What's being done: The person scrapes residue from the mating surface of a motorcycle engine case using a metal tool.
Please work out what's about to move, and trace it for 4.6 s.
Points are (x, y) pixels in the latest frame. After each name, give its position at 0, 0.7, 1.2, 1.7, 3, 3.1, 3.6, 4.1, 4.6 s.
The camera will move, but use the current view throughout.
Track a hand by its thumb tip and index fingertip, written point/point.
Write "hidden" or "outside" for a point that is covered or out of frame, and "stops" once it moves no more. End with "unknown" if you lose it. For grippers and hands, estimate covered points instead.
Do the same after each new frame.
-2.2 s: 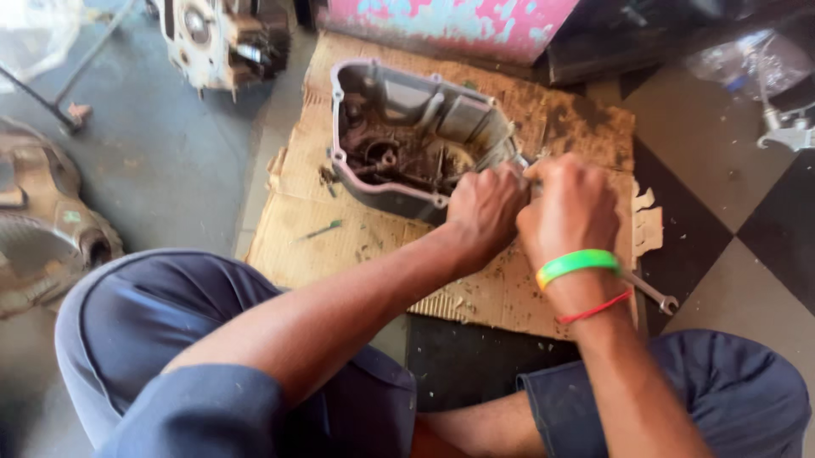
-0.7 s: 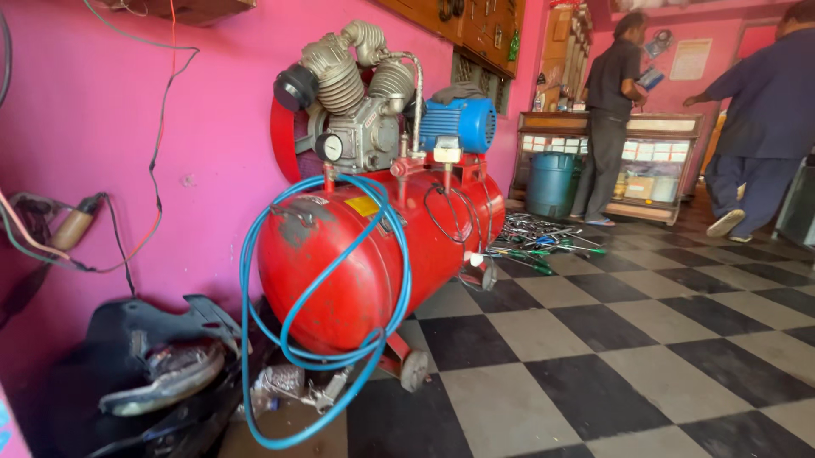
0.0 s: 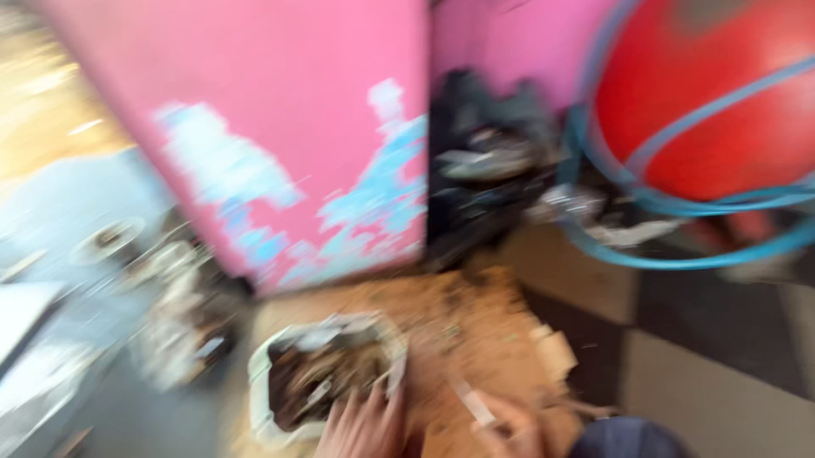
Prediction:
grey metal engine case: (327, 378) outside outside outside outside outside outside outside outside
flat metal scraper: (475, 405) outside outside outside outside outside outside outside outside
left hand: (419, 409)/(387, 367) outside outside outside outside outside outside outside outside
right hand: (492, 413)/(485, 389) outside outside outside outside outside outside outside outside

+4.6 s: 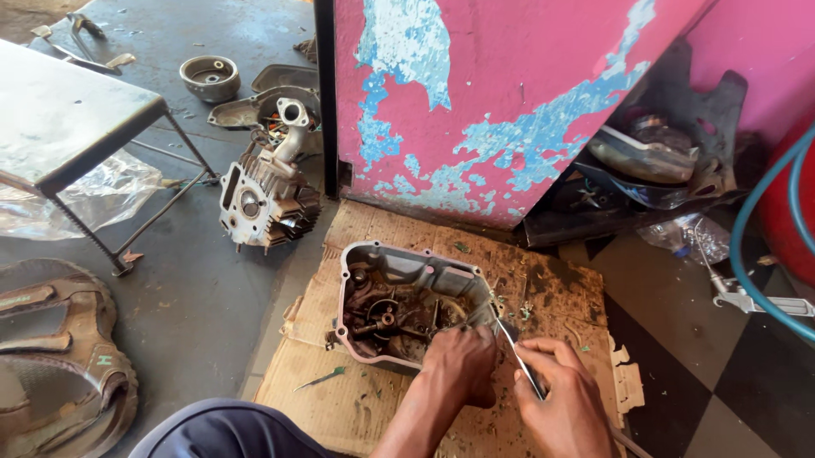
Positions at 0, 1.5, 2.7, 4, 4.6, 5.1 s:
flat metal scraper: (520, 356) (514, 337) (530, 359) (510, 320) stops
left hand: (477, 386)/(467, 351) (490, 365)/(471, 314) (486, 368)/(478, 324) (485, 360)/(480, 334) (484, 364)/(481, 337) (488, 355)/(482, 333)
right hand: (516, 376)/(517, 347) (513, 352)/(513, 337) (535, 380)/(531, 346) (536, 363)/(516, 331) (532, 368)/(513, 336) (534, 360)/(516, 332)

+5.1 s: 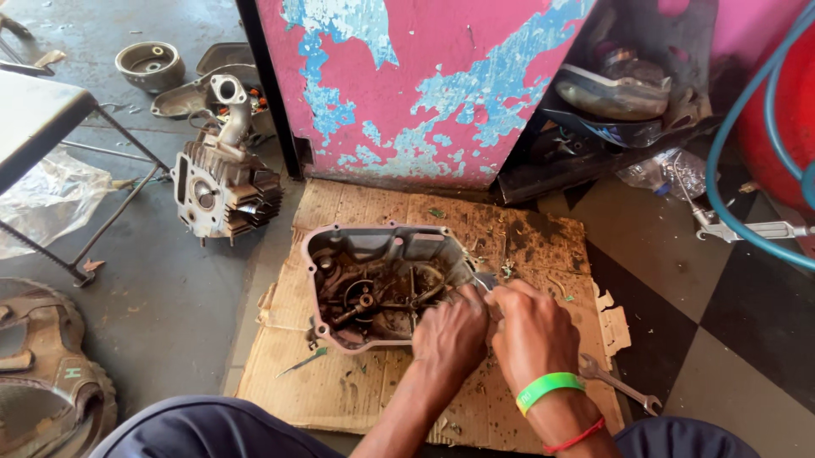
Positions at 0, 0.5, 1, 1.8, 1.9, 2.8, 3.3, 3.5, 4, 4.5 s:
grey metal engine case: (388, 288) (373, 255) (367, 237) (377, 208) (377, 207) (374, 213) (373, 216) (372, 216) (375, 218) (379, 214)
flat metal scraper: (488, 284) (482, 276) (468, 249) (462, 229) (461, 225) (464, 215) (463, 214) (465, 218) (481, 243) (467, 227)
left hand: (469, 325)/(462, 303) (437, 298)/(438, 269) (442, 270)/(435, 247) (436, 263)/(437, 247) (436, 263)/(438, 244) (439, 260)/(438, 256) (442, 259)/(440, 255) (438, 259)/(436, 255) (441, 264)/(441, 258) (442, 266)/(443, 259)
right hand: (512, 325)/(493, 299) (496, 300)/(485, 276) (486, 280)/(468, 257) (480, 260)/(465, 232) (480, 262)/(465, 236) (485, 252)/(467, 229) (488, 243)/(469, 223) (489, 241)/(469, 222) (495, 257)/(481, 235) (490, 262)/(470, 241)

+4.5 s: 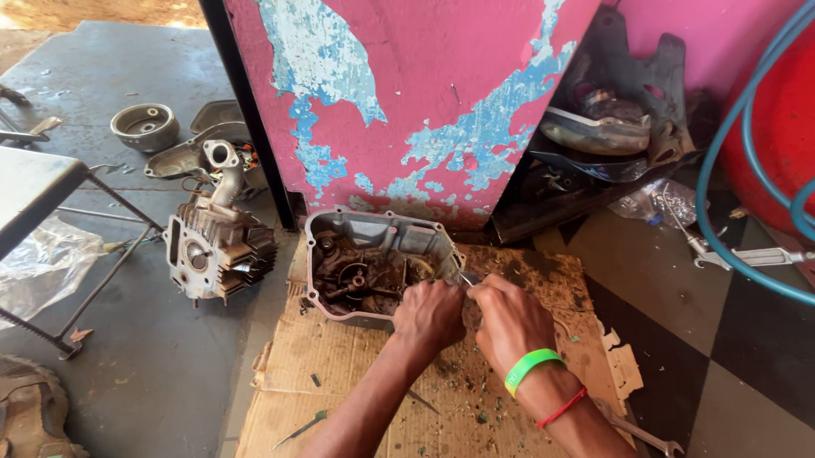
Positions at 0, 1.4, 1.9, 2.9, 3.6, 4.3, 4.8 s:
grey metal engine case: (381, 268) (379, 264) (374, 279) (414, 292) (414, 273) (421, 272) (421, 272)
flat metal scraper: (470, 280) (520, 252) (524, 334) (534, 319) (510, 251) stops
left hand: (448, 319)/(448, 310) (445, 311)/(443, 307) (426, 328)/(419, 321) (455, 353)/(441, 361) (473, 337)/(453, 329) (450, 350)/(470, 270) (436, 349)/(469, 273)
right hand: (497, 315)/(475, 294) (527, 275)/(524, 256) (542, 344)/(537, 329) (555, 312)/(540, 305) (503, 266)/(503, 245) (484, 291)/(496, 260) (483, 291)/(488, 275)

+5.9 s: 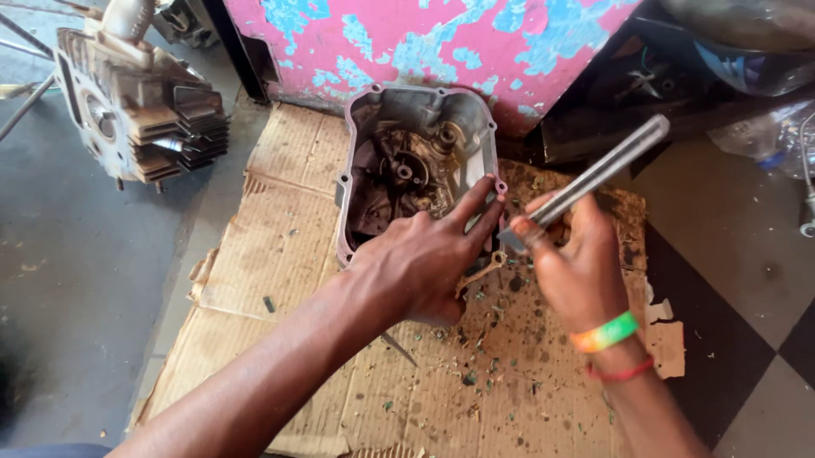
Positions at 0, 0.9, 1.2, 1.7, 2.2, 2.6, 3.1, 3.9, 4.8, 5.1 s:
flat metal scraper: (587, 182) (594, 185) (582, 192) (590, 185) (616, 176) (583, 174) (571, 197) (577, 207) (587, 248) (579, 262)
left hand: (434, 304)/(501, 186) (444, 303)/(493, 184) (439, 301)/(495, 183) (440, 299)/(490, 182) (441, 300)/(486, 182) (445, 298)/(487, 178) (441, 296)/(485, 177) (445, 293)/(487, 174) (450, 294)/(489, 168) (458, 295)/(488, 171)
right hand: (513, 223)/(531, 209) (527, 219)/(541, 206) (518, 233)/(525, 221) (523, 218)/(536, 206) (549, 221)/(554, 209) (519, 221)/(528, 207) (508, 234)/(519, 224) (506, 237)/(517, 229) (519, 250)/(527, 244) (512, 260)/(527, 251)

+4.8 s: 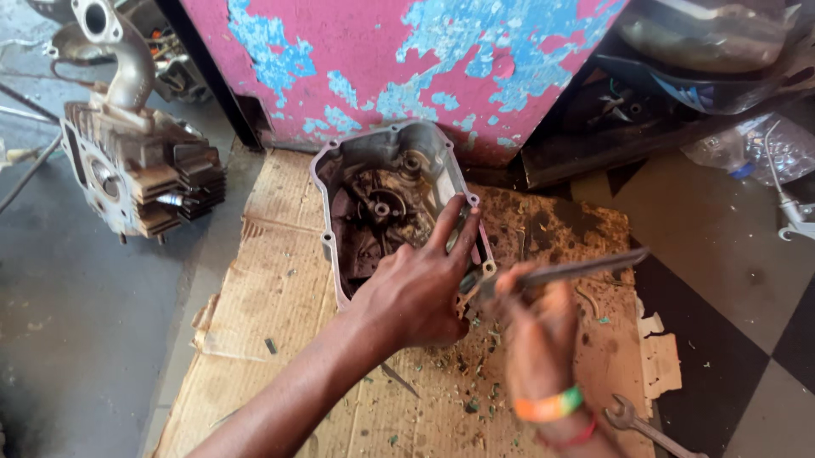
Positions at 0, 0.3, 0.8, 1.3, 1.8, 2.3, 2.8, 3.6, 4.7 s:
flat metal scraper: (567, 271) (562, 284) (564, 266) (560, 265) (544, 261) (549, 251) (567, 192) (555, 213) (558, 211)
left hand: (441, 325)/(468, 202) (448, 326)/(468, 205) (467, 349)/(467, 200) (471, 348)/(468, 200) (469, 342)/(469, 203) (474, 346)/(470, 199) (474, 330)/(467, 205) (442, 330)/(473, 212) (446, 330)/(475, 206)
right hand: (504, 277)/(511, 271) (498, 286)/(512, 277) (494, 284)/(505, 276) (488, 290)/(495, 278) (488, 294)/(492, 283) (504, 282)/(506, 277) (512, 235)/(514, 229) (502, 251)/(507, 245) (505, 247)/(509, 242)

